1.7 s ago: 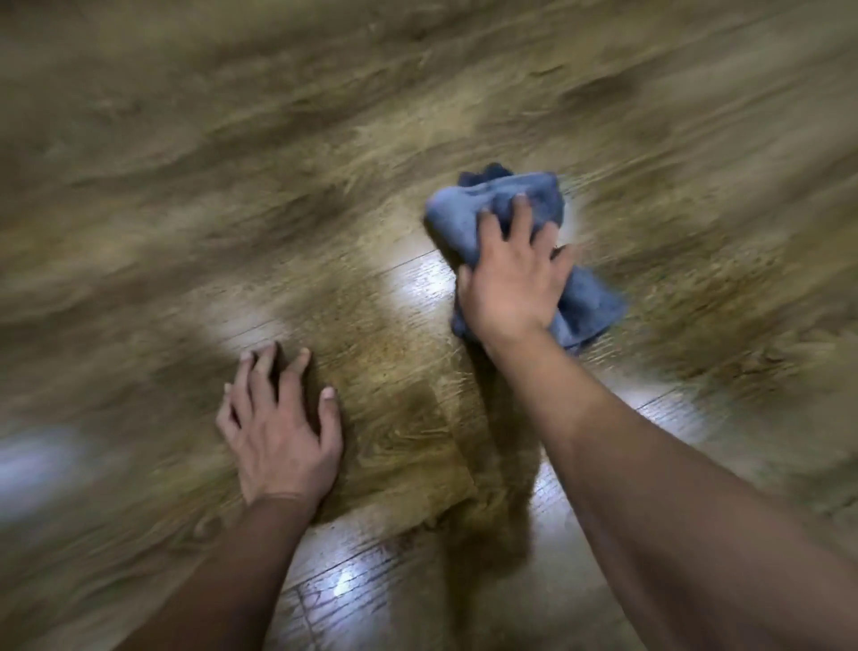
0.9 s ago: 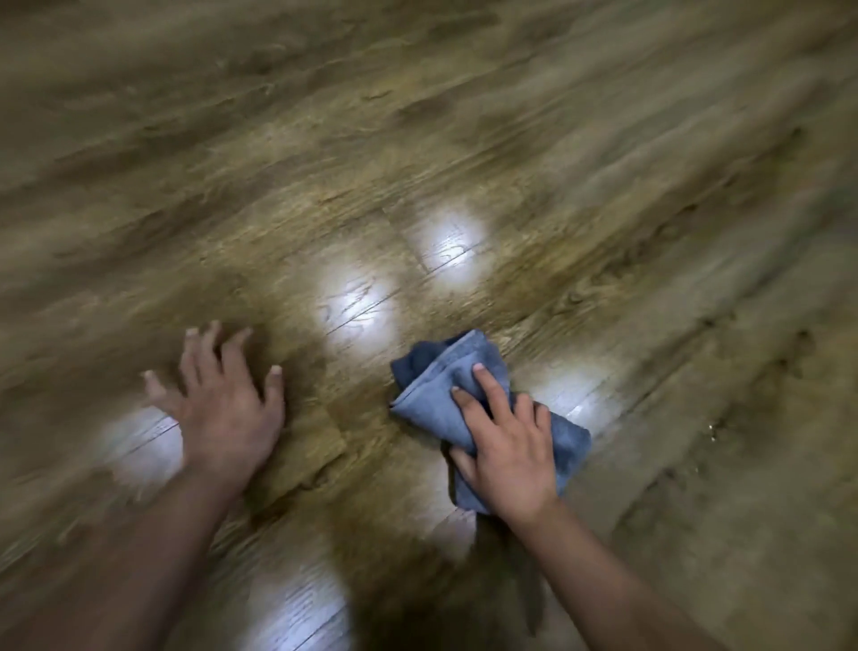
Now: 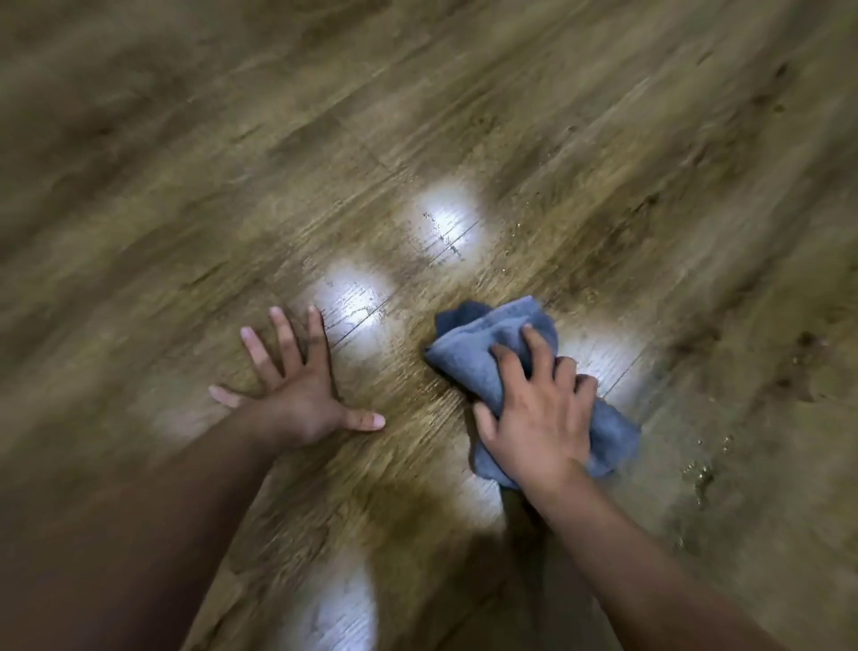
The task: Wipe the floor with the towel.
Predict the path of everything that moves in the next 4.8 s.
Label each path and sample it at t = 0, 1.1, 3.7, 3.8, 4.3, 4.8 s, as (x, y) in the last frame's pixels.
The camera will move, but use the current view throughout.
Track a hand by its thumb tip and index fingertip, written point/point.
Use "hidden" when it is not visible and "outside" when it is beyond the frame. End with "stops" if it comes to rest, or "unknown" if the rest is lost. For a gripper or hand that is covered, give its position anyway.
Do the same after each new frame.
blue towel: (528, 389) (495, 491) (808, 616) outside (759, 589) outside
left hand: (396, 433)/(317, 306) (397, 435)/(331, 322) (516, 474)/(586, 456) unknown
right hand: (477, 396)/(499, 343) (452, 524)/(473, 462) (753, 614)/(793, 555) outside (704, 577)/(759, 537) outside

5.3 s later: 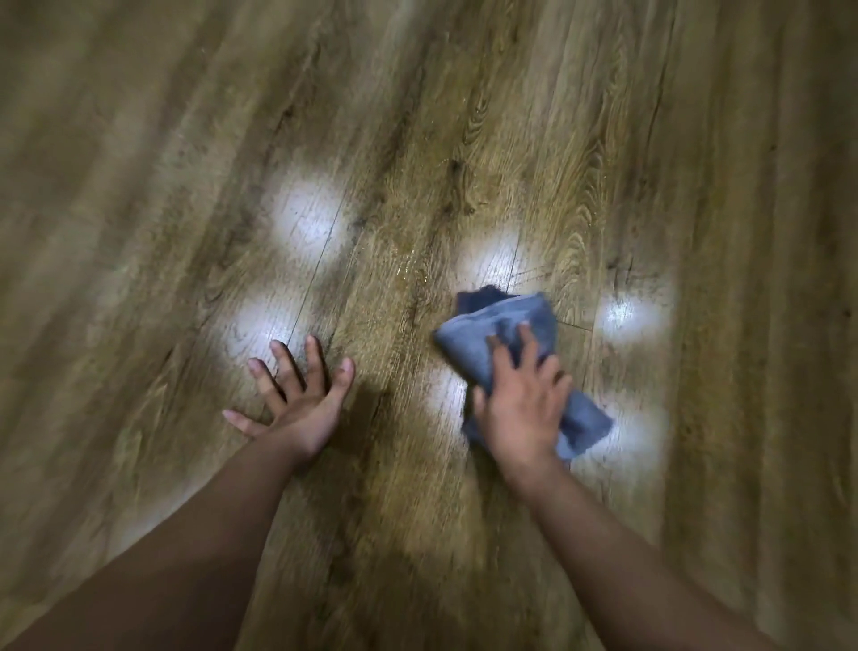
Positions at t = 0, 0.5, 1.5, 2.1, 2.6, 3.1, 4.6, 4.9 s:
blue towel: (517, 372) (433, 468) (374, 401) (422, 190) (370, 371) (416, 203) (485, 200) (397, 253)
left hand: (353, 360)/(317, 336) (309, 337)/(244, 293) (285, 312)/(231, 274) (283, 309)/(228, 271) (267, 305)/(222, 270) stops
right hand: (476, 387)/(496, 335) (441, 519)/(405, 461) (366, 456)/(341, 397) (382, 213)/(395, 173) (385, 406)/(342, 370) (381, 240)/(390, 192) (465, 214)/(475, 167) (359, 295)/(363, 239)

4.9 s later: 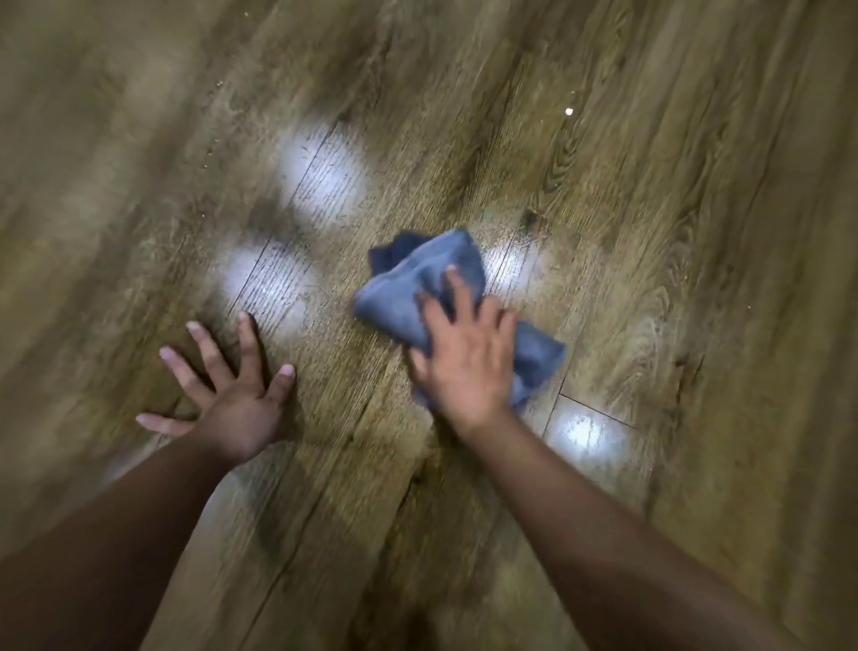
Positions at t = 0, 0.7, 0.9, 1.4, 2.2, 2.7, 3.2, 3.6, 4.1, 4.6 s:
blue towel: (453, 319) (442, 254) (448, 225) (459, 179) (491, 116) (419, 198) (404, 218) (507, 106) (390, 226) (414, 164)
left hand: (295, 358)/(248, 313) (281, 348)/(246, 323) (316, 236)/(284, 204) (341, 200)/(238, 117) (339, 207)/(248, 125) (339, 226)/(249, 126) (332, 237)/(249, 132) (335, 205)/(248, 129) (322, 239)/(244, 131) (337, 227)/(243, 134)
right hand: (401, 360)/(417, 298) (407, 272)/(423, 222) (415, 240)/(427, 191) (426, 193)/(441, 148) (448, 132)/(464, 83) (398, 239)/(388, 180) (374, 259)/(371, 196) (471, 106)/(499, 64) (363, 274)/(353, 212) (378, 202)/(392, 152)

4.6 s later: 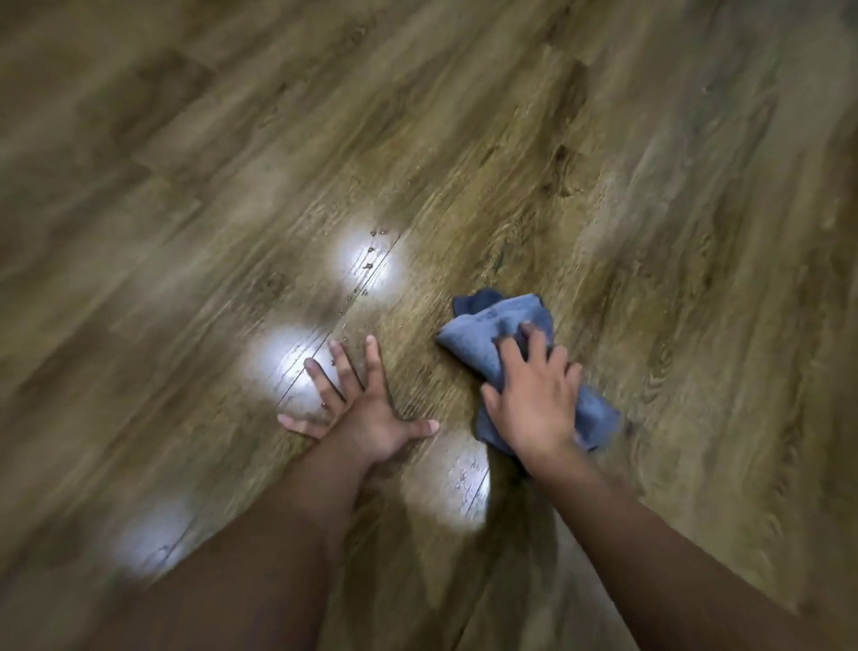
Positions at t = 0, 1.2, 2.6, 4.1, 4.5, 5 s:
blue towel: (523, 372) (343, 436) (423, 401) (197, 330) (316, 432) (409, 255)
left hand: (449, 429)/(375, 337) (218, 388)/(211, 366) (187, 389)/(191, 370) (84, 429)/(79, 405) (110, 415)/(87, 408) (281, 305)/(170, 252)
right hand: (485, 402)/(503, 358) (323, 490)/(308, 440) (401, 425)/(407, 368) (168, 369)/(164, 317) (302, 477)/(288, 417) (382, 266)/(396, 228)

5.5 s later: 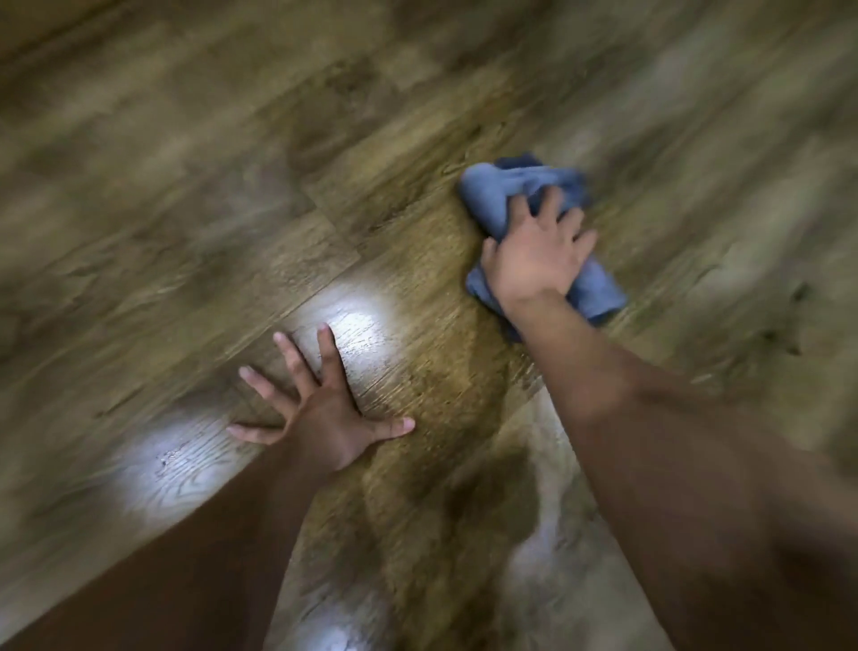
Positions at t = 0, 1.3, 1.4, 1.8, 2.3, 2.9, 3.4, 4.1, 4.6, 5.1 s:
blue towel: (539, 244) (511, 606) (600, 571) (797, 420) (667, 473) (663, 406) (697, 273) (588, 627) outside outside
left hand: (430, 428)/(330, 324) (508, 441)/(469, 352) (565, 453)/(502, 365) (579, 498)/(510, 374) (577, 495)/(511, 370) (457, 388)/(432, 357) (454, 391)/(431, 358) (581, 496)/(563, 450) outside outside/(789, 641)
right hand: (490, 245)/(517, 212) (499, 645)/(504, 576) (570, 608)/(586, 541) (758, 412)/(805, 386) (607, 494)/(642, 443) (630, 413)/(652, 361) (657, 267)/(694, 242) outside/(579, 598) outside outside

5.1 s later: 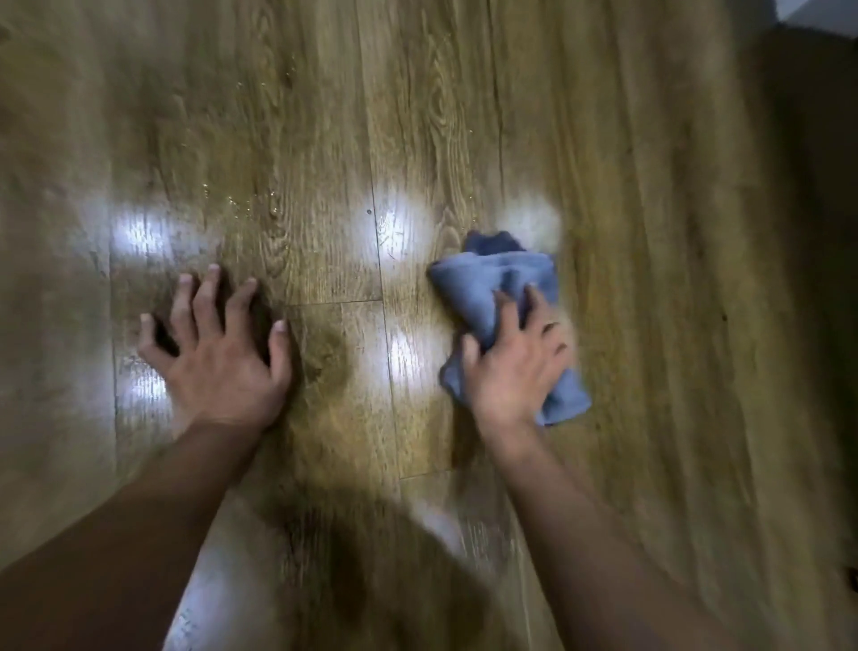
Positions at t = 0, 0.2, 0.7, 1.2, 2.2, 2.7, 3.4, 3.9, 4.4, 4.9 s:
blue towel: (507, 328) (383, 432) (594, 295) (388, 394) (399, 206) (262, 334) (279, 139) (206, 104) (181, 306) (230, 87)
left hand: (273, 321)/(241, 287) (270, 320)/(240, 288) (275, 316)/(245, 271) (213, 284)/(204, 262) (128, 228)/(102, 203) (83, 232)/(87, 207) outside stops
right hand: (449, 354)/(482, 307) (352, 484)/(358, 414) (571, 282)/(609, 265) (378, 431)/(373, 363) (385, 230)/(399, 163) (224, 395)/(214, 323) (245, 193)/(253, 131) (182, 129)/(171, 55) (173, 365)/(136, 286) (187, 99)/(201, 45)

